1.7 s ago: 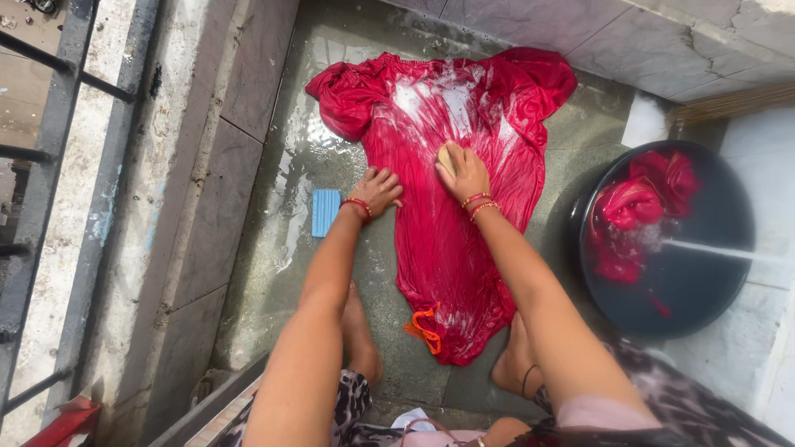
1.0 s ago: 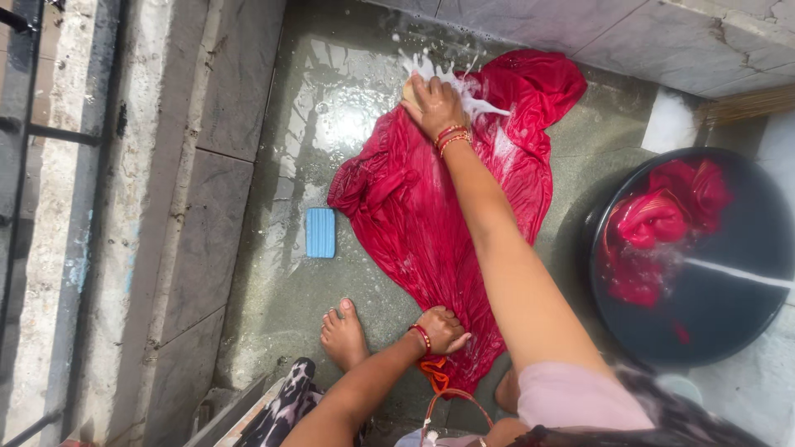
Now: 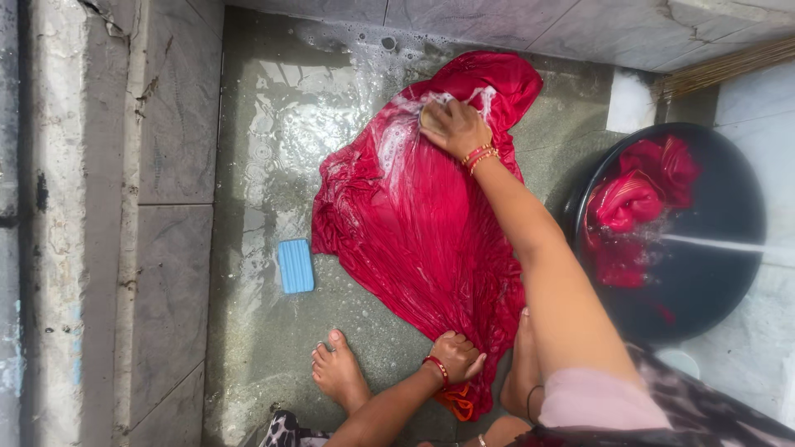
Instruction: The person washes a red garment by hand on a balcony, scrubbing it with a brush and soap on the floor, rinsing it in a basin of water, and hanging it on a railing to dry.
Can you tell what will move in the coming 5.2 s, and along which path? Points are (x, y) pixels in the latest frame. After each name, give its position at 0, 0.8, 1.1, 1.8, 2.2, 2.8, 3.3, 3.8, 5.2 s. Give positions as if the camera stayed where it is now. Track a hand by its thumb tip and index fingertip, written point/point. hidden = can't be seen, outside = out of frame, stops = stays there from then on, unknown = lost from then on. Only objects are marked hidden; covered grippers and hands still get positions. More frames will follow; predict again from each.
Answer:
red garment with orange drawstring: (429, 217) (419, 216) (419, 222) (426, 261) (406, 275) (431, 314) (432, 313) (437, 328) (468, 359)
wooden scrub brush: (437, 119) (495, 136) (494, 263) (506, 310) (440, 160) (421, 248) (429, 247) (482, 295) (490, 307)
left hand: (483, 356)/(471, 360) (510, 228)/(515, 194) (492, 306)/(485, 288) (513, 375)/(487, 375) (495, 256)/(482, 230) (515, 384)/(508, 374) (532, 381)/(523, 368) (490, 334)/(482, 332) (461, 368)/(437, 353)
right hand: (423, 150)/(425, 123) (483, 126)/(496, 100) (462, 280)/(473, 254) (475, 318)/(475, 286) (426, 154)/(434, 144) (400, 277)/(405, 252) (408, 279)/(412, 251) (447, 314)/(454, 288) (505, 286)/(502, 282)

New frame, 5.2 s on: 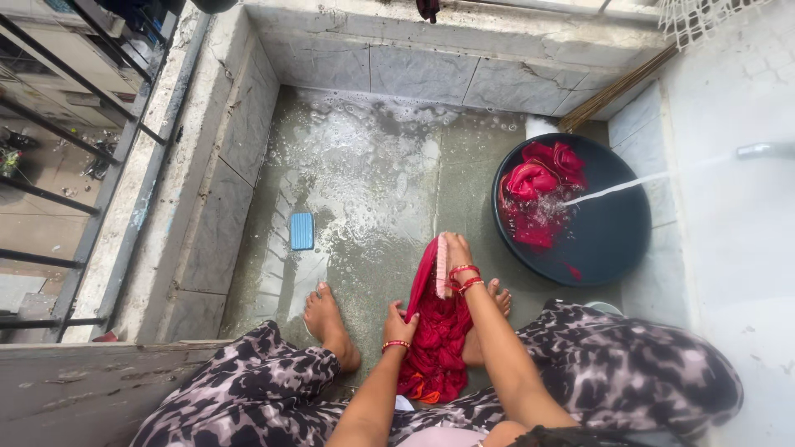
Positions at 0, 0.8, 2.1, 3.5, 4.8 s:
red garment with orange drawstring: (435, 329) (443, 15) (376, 161) (358, 159) (375, 174)
wooden scrub brush: (443, 266) outside (426, 327) (426, 327) (425, 348)
blue soap bar: (301, 231) hidden (306, 227) (385, 177) (320, 304)
left hand: (418, 310)/(400, 301) (322, 69)/(326, 51) (322, 233)/(293, 228) (394, 262)/(359, 248) (420, 290)/(418, 284)
right hand: (443, 230)/(445, 234) outside (602, 225)/(585, 215) (372, 179)/(384, 163) (431, 353)/(419, 324)

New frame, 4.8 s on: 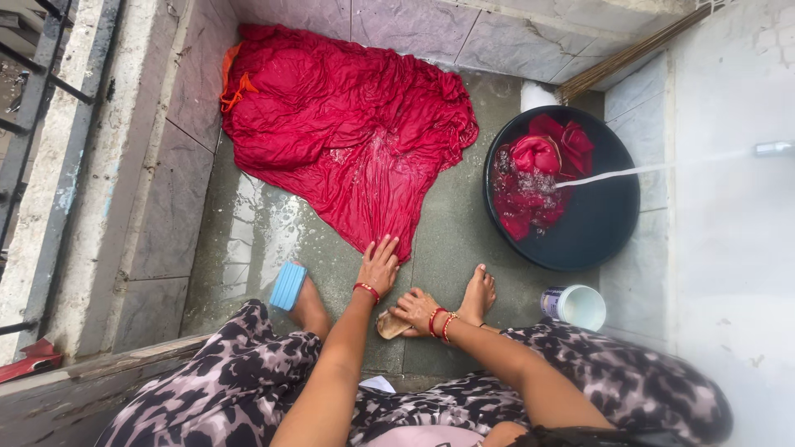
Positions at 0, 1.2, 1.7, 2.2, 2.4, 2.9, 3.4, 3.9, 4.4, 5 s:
red garment with orange drawstring: (348, 137) (358, 119) (348, 118) (352, 164) (356, 160) (352, 154) (343, 167) (353, 160) (342, 187) (347, 183)
wooden scrub brush: (397, 323) (374, 210) (436, 198) (439, 149) (433, 252) (448, 162) (409, 173) (437, 177) (352, 144) (314, 143)
left hand: (395, 266)/(392, 259) (411, 305)/(413, 293) (425, 223)/(418, 223) (423, 284)/(416, 285) (423, 288)/(417, 287) (456, 213)/(449, 206) (442, 296)/(446, 287) (448, 216)/(439, 214) (447, 311)/(436, 312) (451, 303)/(444, 304)
right hand: (404, 330)/(393, 301) (351, 209)/(352, 187) (407, 198)/(415, 172) (407, 148)/(419, 119) (409, 245)/(400, 206) (422, 163)/(426, 139) (382, 177)/(382, 146) (409, 184)/(410, 156) (331, 157)/(324, 126) (288, 161)/(277, 130)

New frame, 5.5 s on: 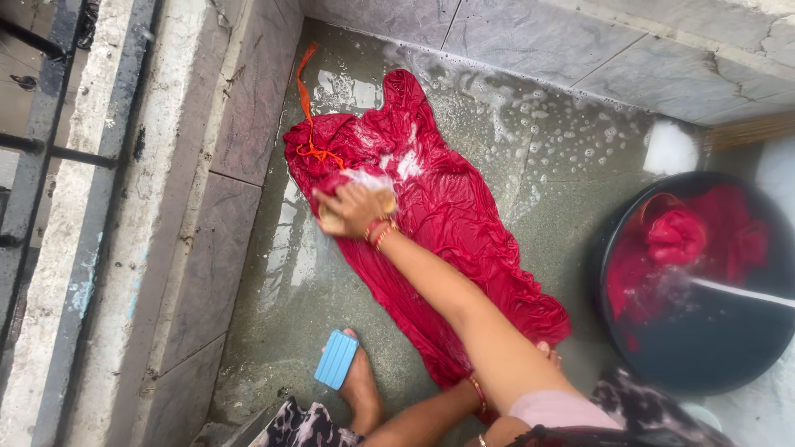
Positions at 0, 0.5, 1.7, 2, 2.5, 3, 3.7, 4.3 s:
red garment with orange drawstring: (416, 230) (409, 254) (415, 262) (419, 290) (415, 287) (434, 286) (462, 315) (457, 279)
wooden scrub brush: (355, 211) (489, 305) (455, 208) (464, 285) (453, 292) (530, 239) stops
left hand: (508, 363)/(520, 342) (496, 338)/(480, 340) (491, 260)/(483, 258) (496, 362)/(481, 364) (495, 366)/(484, 366) (464, 312)/(458, 251) (476, 269)/(460, 243) (464, 233)/(449, 193)
right hand: (322, 228)/(316, 193) (453, 316)/(446, 281) (419, 217)/(418, 188) (429, 291)/(424, 259) (416, 296)/(410, 266) (501, 216)/(521, 192) (661, 311)/(640, 296) (454, 219)/(461, 198)

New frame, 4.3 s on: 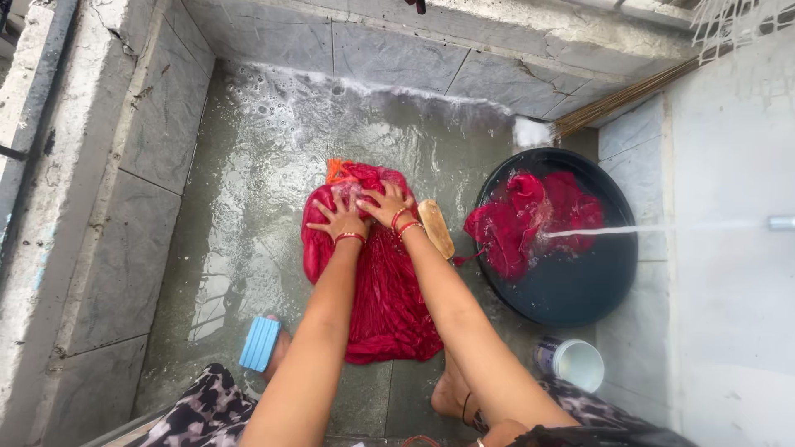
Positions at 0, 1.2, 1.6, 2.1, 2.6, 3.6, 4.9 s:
red garment with orange drawstring: (373, 267) (403, 192) (358, 208) (369, 212) (360, 246) (361, 248) (360, 253)
left hand: (372, 225)/(353, 191) (407, 178)/(387, 151) (362, 208)/(343, 196) (362, 210)/(345, 197) (359, 207)/(360, 213) (370, 183)/(368, 180) (364, 228)/(354, 219)
right hand: (359, 211)/(367, 196) (435, 186)/(427, 157) (393, 219)/(401, 214) (370, 215)/(379, 200) (368, 202)/(371, 207) (374, 179)/(375, 178) (367, 221)/(373, 213)

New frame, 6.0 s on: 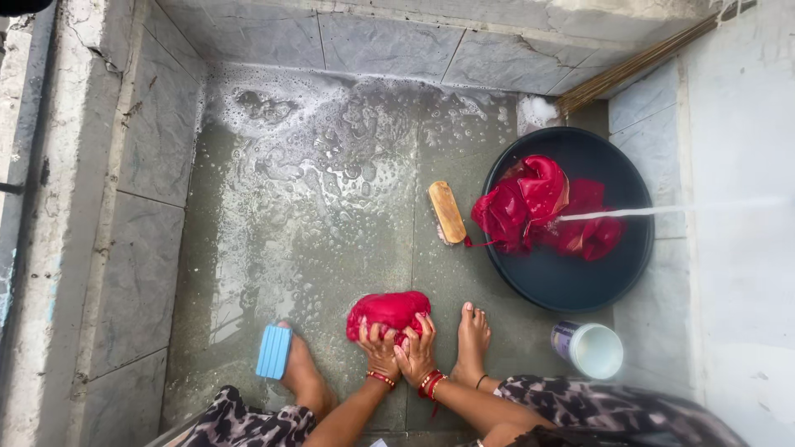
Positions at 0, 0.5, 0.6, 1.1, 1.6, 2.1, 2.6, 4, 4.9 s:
red garment with orange drawstring: (390, 317) (390, 279) (391, 282) (392, 327) (391, 286) (392, 296) (392, 303) (332, 255) (332, 255)
wooden scrub brush: (446, 212) (446, 212) (446, 212) (446, 212) (446, 212) (478, 308) (465, 279) stops
red cloth with gold trim: (540, 210) (540, 210) (540, 210) (540, 210) (540, 210) (540, 210) (540, 210) (518, 223) (529, 226)
left hand: (404, 329)/(392, 317) (405, 269)/(391, 255) (404, 269)/(385, 245) (407, 338)/(400, 321) (400, 284)/(377, 271) (402, 347)/(391, 318) (400, 325)/(396, 326) (555, 281)/(559, 241) (543, 178)/(547, 179)
right hand: (397, 337)/(403, 317) (409, 268)/(411, 265) (410, 267)/(411, 257) (403, 347)/(409, 325) (408, 268)/(416, 254) (468, 334)/(482, 314) (409, 350)/(438, 317) (540, 272)/(551, 235) (553, 271)/(568, 251)

